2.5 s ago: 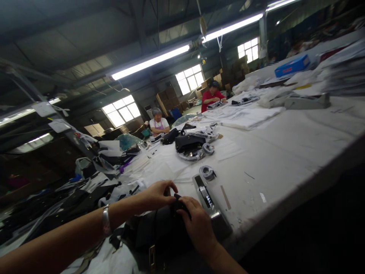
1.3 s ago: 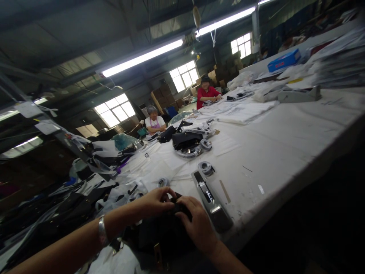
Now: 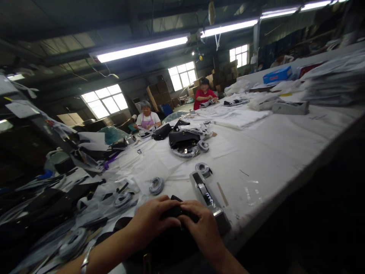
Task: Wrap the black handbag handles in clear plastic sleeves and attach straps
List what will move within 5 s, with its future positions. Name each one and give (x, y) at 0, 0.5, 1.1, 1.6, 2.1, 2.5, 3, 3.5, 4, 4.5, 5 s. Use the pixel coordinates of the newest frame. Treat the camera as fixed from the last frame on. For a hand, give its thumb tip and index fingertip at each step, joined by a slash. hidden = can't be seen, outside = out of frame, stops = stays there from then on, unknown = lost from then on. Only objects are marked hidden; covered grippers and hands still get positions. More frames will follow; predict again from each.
black handbag with gold clasp: (163, 247) (160, 250) (154, 256) (157, 252) (158, 252) (157, 250) (154, 248) (155, 244) (156, 239) (162, 245) (164, 241)
black leather strap: (176, 201) (177, 205) (188, 233) (189, 230) (189, 229) (189, 226) (188, 246) (190, 248) (194, 228) (196, 221) (202, 221)
left hand: (178, 219)/(182, 207) (176, 226)/(179, 216) (176, 235)/(178, 224) (173, 231)/(175, 221) (172, 229)/(175, 220) (172, 228)/(174, 219) (170, 235)/(175, 235) (168, 241)/(178, 248) (175, 232)/(182, 219) (180, 222)/(184, 215) (178, 220)/(181, 212)
right hand: (182, 216)/(179, 208) (181, 219)/(180, 218) (208, 241)/(211, 243) (207, 241)/(211, 241) (207, 237)/(210, 236) (205, 229)/(203, 227) outside/(202, 256) outside/(203, 258) (210, 236)/(209, 231) (217, 223)/(216, 219) (229, 226)/(224, 217)

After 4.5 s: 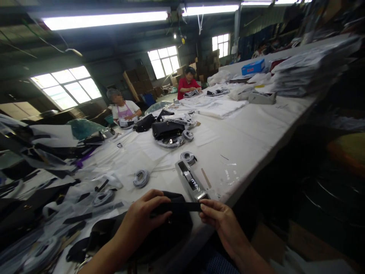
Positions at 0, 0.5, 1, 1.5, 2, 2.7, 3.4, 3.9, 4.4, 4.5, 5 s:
black handbag with gold clasp: (148, 236) (150, 232) (148, 234) (151, 230) (152, 229) (152, 232) (152, 237) (145, 229) (139, 234) stops
black leather strap: (182, 207) (188, 205) (166, 198) (166, 197) (166, 197) (164, 200) (165, 201) (135, 210) (102, 220) (104, 221) (94, 206)
clear plastic sleeve: (103, 211) (103, 211) (103, 211) (103, 211) (103, 211) (103, 211) (103, 211) (103, 211) (103, 211) (109, 216) (114, 199)
left hand: (166, 210)/(170, 203) (164, 209)/(167, 200) (164, 202)/(158, 207) (169, 202)/(158, 207) (167, 205)/(163, 206) (167, 208)/(166, 204) (166, 212)/(168, 206) (145, 188)/(147, 182) (73, 224)/(79, 234) (74, 225)/(86, 232) (85, 190)/(105, 201)
right hand: (202, 205)/(201, 202) (212, 205)/(208, 198) (175, 205)/(173, 206) (172, 202)/(172, 203) (171, 202)/(172, 202) (171, 207)/(172, 205) (170, 209)/(172, 203) (174, 202)/(170, 195) (124, 208)/(132, 206) (123, 211)/(131, 209) (89, 206)/(105, 199)

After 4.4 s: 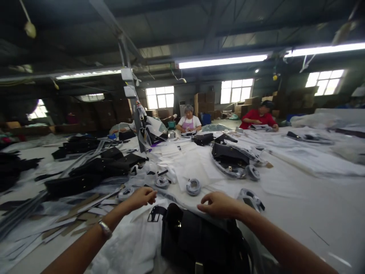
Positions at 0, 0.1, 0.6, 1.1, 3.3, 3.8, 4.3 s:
black leather strap: (180, 202) (181, 204) (194, 191) (186, 179) (155, 172) (98, 195) (113, 268)
clear plastic sleeve: (177, 201) (179, 203) (200, 194) (189, 180) hidden hidden (217, 195)
left hand: (161, 191)/(157, 200) (159, 191)/(157, 201) (179, 173)/(184, 190) (155, 145)/(159, 142) (29, 99)/(50, 96) (52, 181)/(65, 168) (80, 267)/(91, 271)
right hand: (199, 206)/(202, 209) (197, 208)/(201, 211) (194, 189)/(195, 190) (217, 226)/(213, 219) unknown

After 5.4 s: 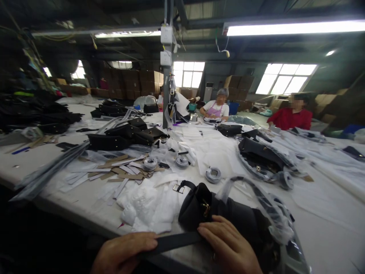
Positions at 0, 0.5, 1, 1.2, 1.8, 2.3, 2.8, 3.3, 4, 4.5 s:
black leather strap: (180, 241) (188, 233) (188, 244) (219, 212) (213, 193) (198, 182) (193, 169) (228, 148) (286, 185) (265, 190)
right hand: (213, 243)/(200, 232) (220, 232)/(209, 222) (205, 244)/(199, 240) (225, 223)/(222, 231) (218, 191)/(220, 205) (203, 183)/(205, 191) (201, 168)/(198, 158) (255, 109)/(229, 124) (246, 183)/(236, 184) (261, 183)/(251, 183)

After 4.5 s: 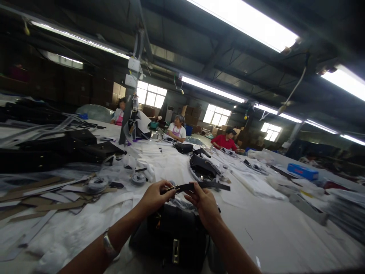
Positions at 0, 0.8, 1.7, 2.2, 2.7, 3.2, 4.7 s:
black leather strap: (197, 186) (201, 186) (200, 187) (211, 168) (202, 175) (182, 167) (141, 201)
left hand: (177, 191)/(173, 190) (177, 191)/(172, 192) (179, 194)/(172, 195) (176, 191)/(170, 193) (175, 193)/(171, 195) (167, 194)/(167, 186) (114, 213)/(111, 210)
right hand: (194, 181)/(190, 184) (187, 187)/(183, 185) (184, 188)/(181, 186) (185, 179)/(181, 181) (177, 186)/(176, 181) (218, 138)/(210, 140) (163, 198)/(163, 191)

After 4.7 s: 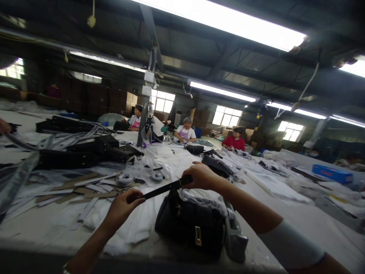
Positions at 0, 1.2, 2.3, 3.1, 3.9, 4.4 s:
black leather strap: (167, 188) (196, 192) (185, 191) (194, 158) (209, 189) (181, 199)
left hand: (147, 196)/(144, 195) (193, 200)/(192, 192) (175, 200)/(178, 193) (177, 185)/(177, 180) (174, 203)/(175, 196) (178, 204)/(178, 198)
right hand: (185, 187)/(184, 181) (202, 181)/(198, 181) (192, 194)/(189, 189) (195, 168)/(194, 169) (216, 156)/(214, 161) (186, 196)/(187, 196)

